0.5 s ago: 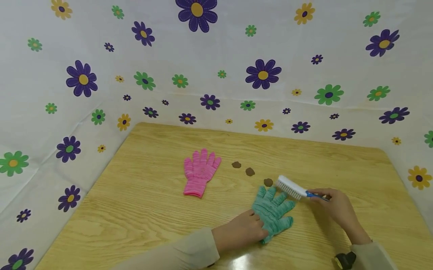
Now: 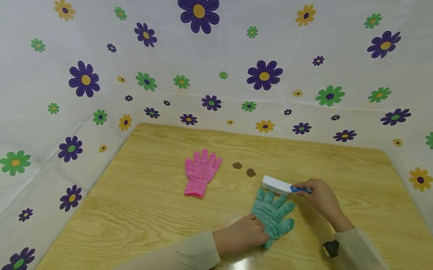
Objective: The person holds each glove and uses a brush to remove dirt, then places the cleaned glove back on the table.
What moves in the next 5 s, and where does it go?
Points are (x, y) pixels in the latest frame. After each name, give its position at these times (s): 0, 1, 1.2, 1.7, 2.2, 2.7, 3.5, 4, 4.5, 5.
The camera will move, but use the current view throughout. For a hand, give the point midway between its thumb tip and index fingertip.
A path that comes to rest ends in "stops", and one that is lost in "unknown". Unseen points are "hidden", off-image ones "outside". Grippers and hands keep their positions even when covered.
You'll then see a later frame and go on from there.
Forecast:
white brush with blue handle: (283, 187) (309, 166) (314, 172) (332, 179) (326, 179) (332, 177) (315, 186) (288, 212) (286, 211) (289, 209)
green knit glove: (272, 214) (275, 216) (275, 215) (275, 213) (274, 210) (270, 201) (263, 207) stops
left hand: (251, 234) (255, 234) (255, 231) (258, 235) (268, 227) (244, 187) (238, 218) (244, 224) (246, 227) (247, 228)
right hand: (286, 185) (305, 173) (312, 179) (328, 187) (323, 186) (328, 186) (311, 191) (290, 208) stops

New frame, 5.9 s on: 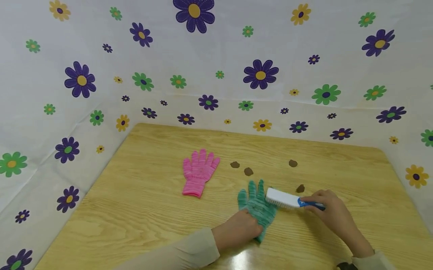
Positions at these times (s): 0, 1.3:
white brush with blue handle: (290, 200) (334, 173)
green knit glove: (258, 208) (269, 200)
left hand: (248, 224) (271, 184)
right hand: (292, 199) (330, 180)

